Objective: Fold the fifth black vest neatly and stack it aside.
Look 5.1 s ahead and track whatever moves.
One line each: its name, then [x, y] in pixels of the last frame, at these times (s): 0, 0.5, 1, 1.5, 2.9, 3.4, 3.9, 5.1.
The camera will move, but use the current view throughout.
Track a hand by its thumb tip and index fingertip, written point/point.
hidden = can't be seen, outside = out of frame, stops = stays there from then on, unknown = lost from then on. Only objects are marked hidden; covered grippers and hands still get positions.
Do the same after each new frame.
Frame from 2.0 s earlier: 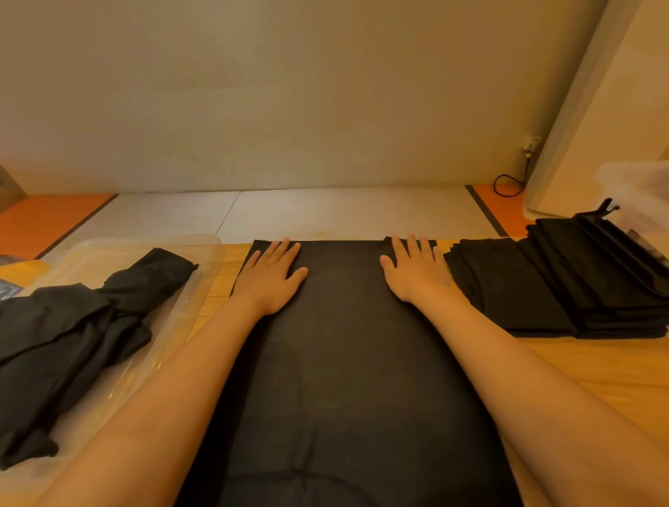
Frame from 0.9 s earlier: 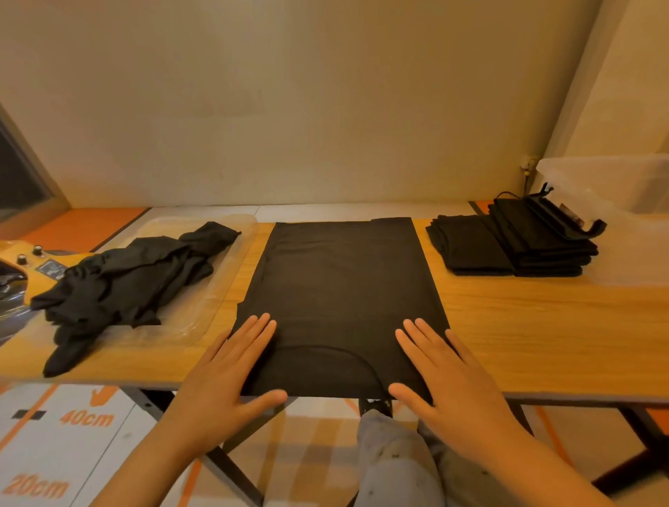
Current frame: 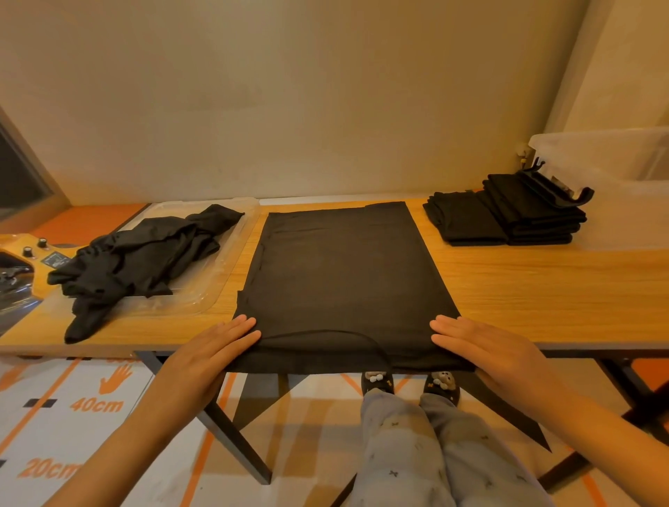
black vest: [343, 277] [345, 275] [346, 268] [346, 263] [353, 265] [353, 265] [353, 265] [374, 262]
left hand: [226, 388]/[259, 332] [224, 334]/[247, 325] [239, 238]/[252, 251] [279, 217]/[272, 223] [346, 266]/[335, 239] [313, 254]/[304, 223] [343, 246]/[336, 226] [358, 277]/[350, 249]
right hand: [471, 380]/[429, 332] [460, 340]/[439, 313] [446, 228]/[428, 239] [410, 208]/[413, 213] [347, 260]/[348, 241] [392, 245]/[396, 218] [378, 242]/[380, 223] [357, 285]/[353, 258]

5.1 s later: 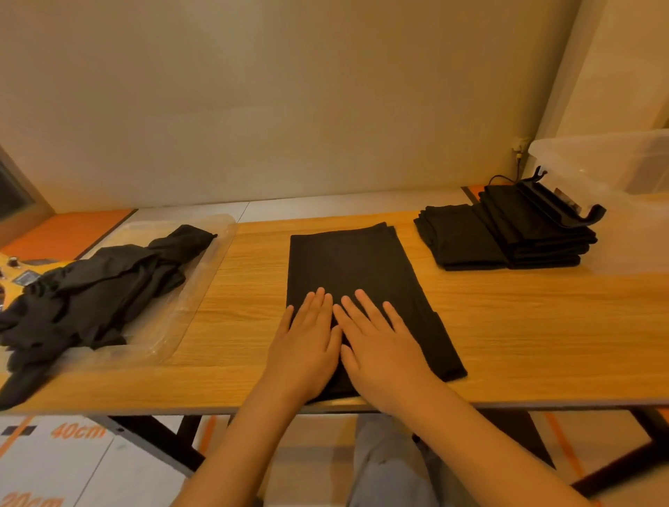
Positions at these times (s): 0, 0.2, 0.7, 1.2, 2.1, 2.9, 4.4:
black vest: [358, 298] [352, 304] [352, 304] [352, 304] [352, 297] [366, 333] [358, 287]
left hand: [338, 318]/[330, 282] [330, 330]/[315, 293] [329, 270]/[320, 245] [328, 248]/[319, 226] [344, 359]/[347, 299] [298, 436]/[318, 396] [296, 246]/[298, 251]
right hand: [336, 331]/[333, 295] [378, 325]/[382, 289] [337, 275]/[335, 249] [356, 244]/[361, 224] [371, 353]/[357, 304] [458, 413]/[425, 381] [394, 229]/[391, 224]

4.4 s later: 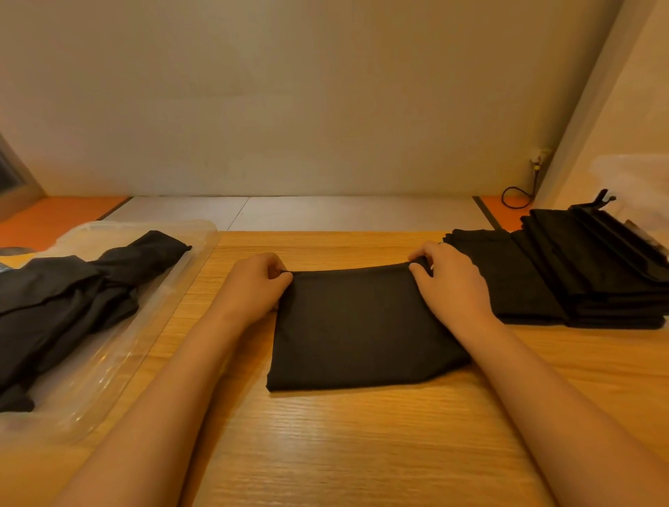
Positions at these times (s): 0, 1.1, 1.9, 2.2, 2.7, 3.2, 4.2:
black vest: [361, 325] [372, 324] [364, 324] [374, 341] [377, 395] [378, 387] [387, 430]
left hand: [287, 271]/[288, 278] [345, 335]/[337, 295] [346, 327]/[334, 286] [354, 346]/[346, 298] [336, 339]/[342, 289] [368, 365]/[357, 307] outside/[384, 477]
right hand: [413, 257]/[409, 250] [443, 335]/[441, 312] [355, 320]/[352, 286] [368, 343]/[377, 299] [426, 374]/[442, 344] [367, 362]/[381, 313] outside/[419, 487]

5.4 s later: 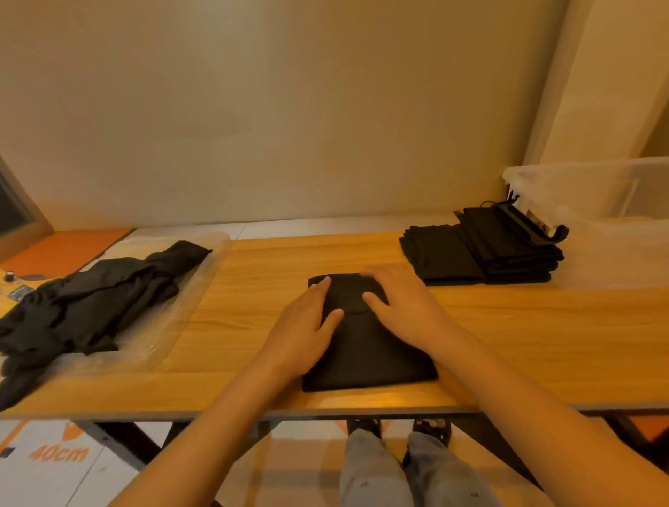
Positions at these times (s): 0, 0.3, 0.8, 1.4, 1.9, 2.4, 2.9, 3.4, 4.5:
black vest: [361, 330] [362, 326] [362, 326] [359, 326] [362, 338] [365, 360] [362, 326] [359, 331] [366, 336]
left hand: [341, 307]/[329, 271] [355, 345]/[344, 305] [353, 299]/[343, 268] [369, 336]/[360, 290] [344, 429]/[350, 363] [330, 416]/[347, 389] [324, 297]/[326, 292] [327, 303]/[329, 301] [346, 330]/[338, 301]
right hand: [362, 288]/[359, 263] [357, 335]/[350, 301] [361, 290]/[362, 260] [363, 322]/[360, 279] [383, 438]/[371, 369] [405, 398]/[394, 385] [382, 286]/[382, 283] [387, 292]/[386, 293] [383, 314]/[385, 284]

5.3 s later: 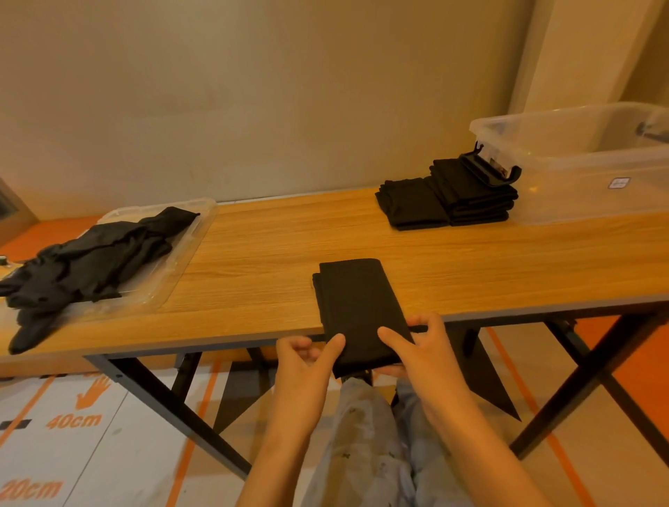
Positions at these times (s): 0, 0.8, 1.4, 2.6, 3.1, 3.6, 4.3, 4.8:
black vest: [359, 314] [397, 333] [412, 177] [409, 189] stops
black vest: [107, 254] [107, 254] [107, 254] [107, 254] [107, 254] [107, 254] [107, 254] [139, 266]
left hand: [339, 333]/[319, 335] [385, 317]/[393, 312] [404, 174]/[401, 174] [403, 182]/[394, 175] [397, 168]/[389, 143] [407, 191]/[413, 178] [325, 195]/[327, 170] [130, 229]/[122, 198]
right hand: [378, 327]/[401, 319] [423, 340]/[440, 326] [433, 180]/[449, 174] [426, 198]/[429, 189] [413, 180]/[412, 176] [404, 203]/[414, 184] [343, 194]/[350, 167] [165, 229]/[163, 205]

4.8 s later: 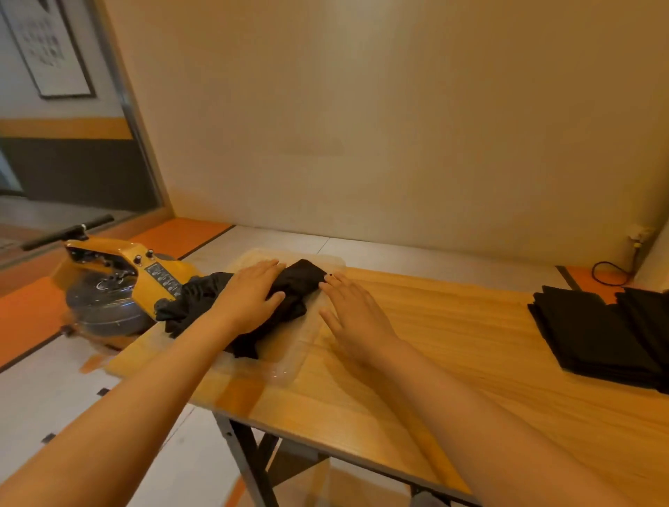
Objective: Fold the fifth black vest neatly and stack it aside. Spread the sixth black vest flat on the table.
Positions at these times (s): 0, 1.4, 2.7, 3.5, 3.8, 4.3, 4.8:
black vest: [261, 304] [429, 267] [474, 353] [500, 371] [509, 367] [516, 258] [480, 207]
left hand: [285, 290]/[285, 258] [453, 84]/[450, 89] [537, 310]/[515, 307] [387, 479]/[377, 434] [335, 414]/[364, 408] [373, 108]/[380, 100] outside
right hand: [320, 304]/[321, 275] [602, 49]/[570, 85] [540, 327]/[542, 324] outside outside outside outside

